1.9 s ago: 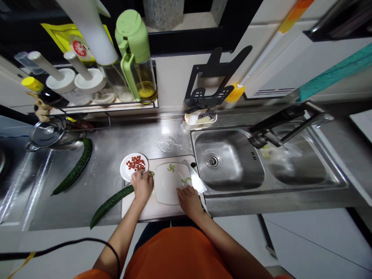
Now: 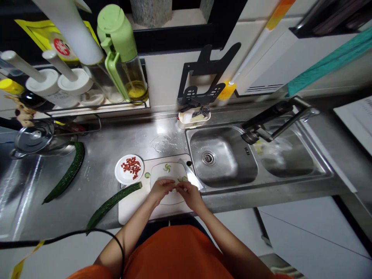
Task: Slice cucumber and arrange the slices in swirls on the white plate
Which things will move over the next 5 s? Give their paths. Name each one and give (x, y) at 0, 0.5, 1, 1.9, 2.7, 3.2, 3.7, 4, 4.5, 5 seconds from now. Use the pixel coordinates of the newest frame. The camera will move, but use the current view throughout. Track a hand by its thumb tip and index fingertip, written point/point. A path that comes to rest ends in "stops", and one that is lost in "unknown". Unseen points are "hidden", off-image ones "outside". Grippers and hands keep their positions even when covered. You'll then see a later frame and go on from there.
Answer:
thin cucumber slice: (176, 186) (180, 185) (183, 179) stops
left hand: (176, 185)/(175, 182) (179, 184)/(179, 183) (180, 178)/(182, 178) (180, 176)/(181, 178) (180, 176)/(180, 178) (173, 175)/(175, 174) (144, 180)/(144, 175) (145, 178)/(146, 173) stops
right hand: (178, 188)/(176, 190) (182, 188)/(181, 189) (187, 182)/(186, 181) (186, 181)/(185, 182) (185, 182)/(185, 183) (189, 185)/(187, 186) (181, 192)/(180, 193) (180, 193)/(178, 194) stops

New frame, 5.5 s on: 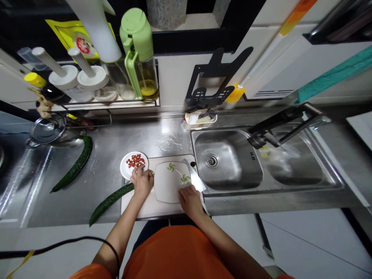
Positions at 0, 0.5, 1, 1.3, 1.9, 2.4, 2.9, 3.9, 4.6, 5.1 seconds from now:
thin cucumber slice: (152, 173) (166, 185) (169, 187) (171, 190) (173, 192) (172, 195) stops
left hand: (150, 176)/(151, 176) (163, 184)/(163, 185) (168, 184)/(168, 187) (171, 185)/(170, 188) (172, 187)/(171, 187) (170, 193)/(171, 192) (170, 193)/(171, 190) (169, 195)/(171, 193) (159, 186)/(161, 184) (151, 175)/(152, 170)
right hand: (181, 193)/(180, 194) (175, 186)/(172, 183) (174, 187)/(172, 188) (174, 190)/(173, 190) (175, 191)/(174, 192) (176, 195)/(174, 197) (176, 196)/(175, 199) stops

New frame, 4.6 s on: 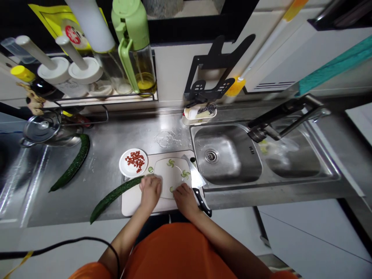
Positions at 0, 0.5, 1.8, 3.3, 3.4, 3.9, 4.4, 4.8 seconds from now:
thin cucumber slice: hidden hidden (152, 168) (169, 183) (170, 184) (172, 189) stops
left hand: (159, 183)/(161, 180) (150, 172)/(151, 167) (151, 170)/(153, 169) (169, 183)/(168, 180) (169, 184)/(168, 182) (169, 191)/(172, 192) stops
right hand: (176, 194)/(174, 196) (177, 193)/(176, 195) (178, 192)/(178, 195) (172, 184)/(170, 185) (173, 185)/(171, 186) (176, 186)/(174, 190) stops

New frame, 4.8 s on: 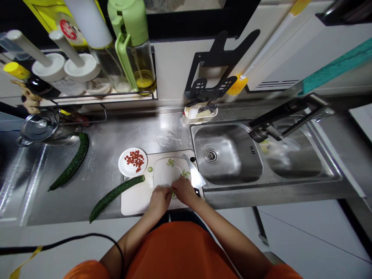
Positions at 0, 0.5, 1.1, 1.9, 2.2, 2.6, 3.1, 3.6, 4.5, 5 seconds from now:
thin cucumber slice: hidden hidden hidden hidden hidden hidden (148, 170) (151, 171) (163, 182) (161, 178)
left hand: (169, 192)/(172, 194) (168, 192)/(170, 195) (154, 178)/(155, 176) (149, 171)/(149, 169) (150, 171)/(150, 171) (151, 171)/(151, 171) (149, 172)/(150, 171) (151, 175)/(153, 175) (161, 179)/(161, 179) (157, 178)/(158, 177)
right hand: (174, 187)/(174, 190) (174, 187)/(175, 190) (176, 188)/(177, 191) (176, 191)/(177, 194) (176, 190)/(177, 194) (176, 191)/(176, 194) (174, 189)/(175, 193) (166, 182)/(164, 181) (167, 183)/(165, 183) (164, 178)/(164, 179)

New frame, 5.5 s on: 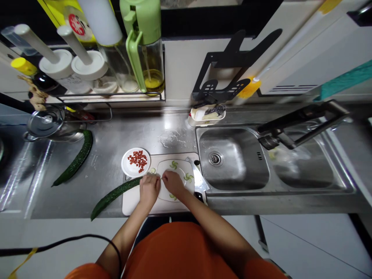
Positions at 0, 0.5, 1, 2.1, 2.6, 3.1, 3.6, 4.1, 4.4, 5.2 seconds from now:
thin cucumber slice: hidden hidden (153, 170) (153, 170) (153, 169) (152, 170) (160, 179) (163, 185) (163, 188) (163, 180)
left hand: (158, 180)/(160, 180) (158, 180)/(158, 179) (161, 189)/(163, 181) (153, 178)/(154, 173) (154, 173)/(155, 172) (153, 172)/(153, 172) (158, 185)/(161, 182) (161, 181)/(164, 188) (162, 184)/(161, 186) (160, 179)/(163, 178)
right hand: (164, 177)/(163, 180) (164, 177)/(163, 178) (167, 184)/(162, 178) (168, 183)/(163, 177) (170, 186)/(166, 182) (169, 184)/(164, 184) (165, 179)/(164, 182) (167, 184)/(163, 184) (166, 189)/(163, 189) (166, 183)/(164, 184)

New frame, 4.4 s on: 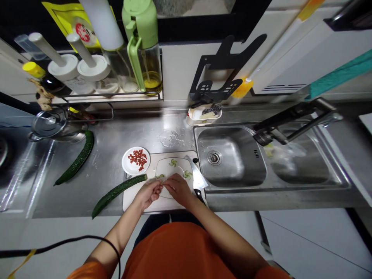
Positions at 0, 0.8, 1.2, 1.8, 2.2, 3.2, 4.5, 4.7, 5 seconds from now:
thin cucumber slice: (163, 184) (162, 177) (161, 176) stops
left hand: (162, 180)/(161, 183) (160, 176)/(162, 176) (159, 174)/(162, 174) (160, 172)/(161, 173) (159, 173)/(162, 170) (159, 176)/(162, 173) (136, 170)/(138, 170) (139, 169)/(141, 168) (140, 168)/(142, 169)
right hand: (166, 184)/(163, 185) (166, 180)/(163, 181) (164, 177)/(162, 179) (163, 177)/(161, 178) (163, 177)/(161, 179) (164, 179)/(161, 179) (176, 184)/(173, 186) stops

